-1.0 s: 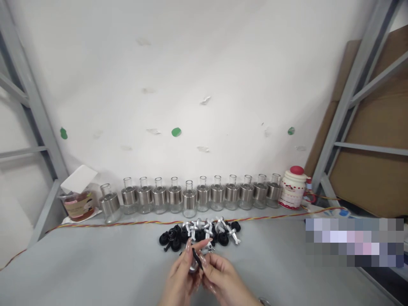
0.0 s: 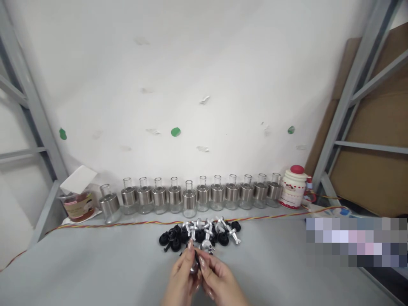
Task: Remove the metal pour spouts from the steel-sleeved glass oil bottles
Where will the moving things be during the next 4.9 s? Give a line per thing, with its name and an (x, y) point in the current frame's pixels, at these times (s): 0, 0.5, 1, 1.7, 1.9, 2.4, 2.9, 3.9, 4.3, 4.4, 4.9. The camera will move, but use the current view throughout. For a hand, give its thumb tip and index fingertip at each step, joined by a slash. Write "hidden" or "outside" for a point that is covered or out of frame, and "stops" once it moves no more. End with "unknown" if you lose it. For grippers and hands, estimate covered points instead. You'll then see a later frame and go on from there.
left hand: (193, 246)/(202, 254) (193, 244)/(203, 256) (194, 243)/(206, 259) (193, 246)/(205, 254) (193, 246)/(207, 251) (195, 245)/(208, 253) (194, 246)/(206, 256) (191, 242)/(206, 245) (189, 239)/(199, 244) (184, 237)/(206, 241) (191, 241)/(208, 245)
right hand: (201, 259)/(189, 252) (200, 259)/(192, 262) (199, 262)/(193, 260) (200, 260)/(200, 273) (203, 260)/(206, 275) (204, 260)/(202, 270) (203, 259)/(190, 256) (206, 257)/(208, 270) (211, 253)/(212, 264) (210, 258)/(210, 271) (204, 261)/(207, 274)

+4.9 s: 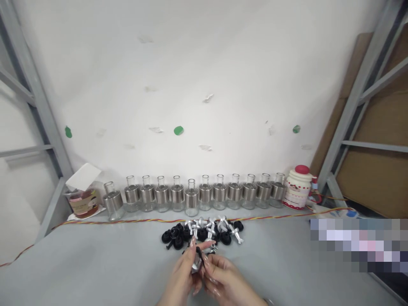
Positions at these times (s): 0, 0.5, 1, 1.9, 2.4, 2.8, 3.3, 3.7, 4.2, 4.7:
right hand: (207, 259)/(209, 272) (205, 262)/(207, 273) (203, 262)/(205, 274) (200, 260)/(207, 270) (200, 261)/(208, 270) (200, 262)/(207, 271) (202, 260)/(208, 270) (200, 261)/(206, 271) (198, 263)/(204, 272) (202, 261)/(204, 272)

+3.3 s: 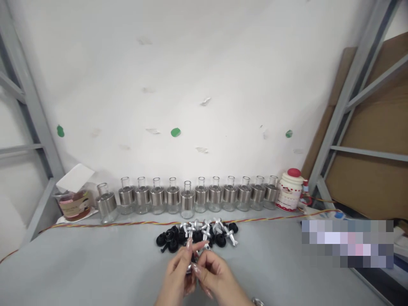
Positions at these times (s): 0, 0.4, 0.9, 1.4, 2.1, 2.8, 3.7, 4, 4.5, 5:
left hand: (192, 241)/(205, 246) (186, 237)/(204, 245) (189, 240)/(207, 244) (192, 241)/(205, 244) (192, 242)/(207, 250) (195, 246)/(207, 246) (193, 244)/(204, 247) (191, 239)/(203, 247) (182, 235)/(197, 240) (192, 230)/(210, 244)
right hand: (197, 263)/(202, 273) (195, 264)/(201, 274) (193, 266)/(198, 275) (197, 264)/(199, 275) (199, 263)/(201, 272) (201, 261)/(203, 272) (200, 261)/(200, 273) (204, 248)/(201, 251) (190, 286)/(183, 272) (207, 277)/(192, 275)

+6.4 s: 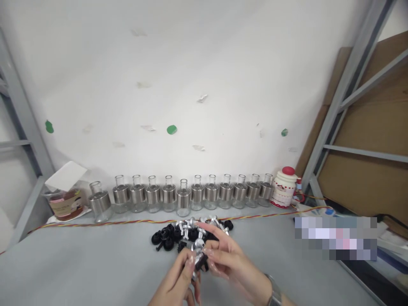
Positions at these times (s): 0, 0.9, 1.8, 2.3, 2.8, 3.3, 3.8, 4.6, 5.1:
silver and black pour spout: (200, 262) (194, 267) stops
left hand: (196, 256)/(201, 267) (199, 268)/(201, 266) (197, 269)/(201, 268) stops
right hand: (209, 249)/(201, 225) (206, 254)/(198, 236) (205, 251)/(197, 234) (203, 252)/(205, 261) (204, 258)/(207, 264) (205, 249)/(206, 261) (204, 249)/(204, 262) (202, 251)/(202, 266) (203, 253)/(203, 268)

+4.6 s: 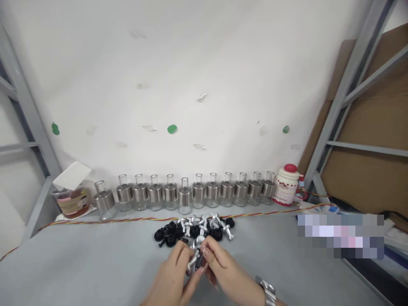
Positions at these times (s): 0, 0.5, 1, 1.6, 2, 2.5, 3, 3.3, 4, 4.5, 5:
left hand: (199, 268)/(199, 262) (198, 266)/(197, 264) (198, 265)/(197, 262) (197, 265)/(198, 259) (198, 264)/(198, 257) (196, 265)/(198, 258) (194, 260)/(196, 257) (194, 261)/(198, 259) (197, 264)/(199, 260) stops

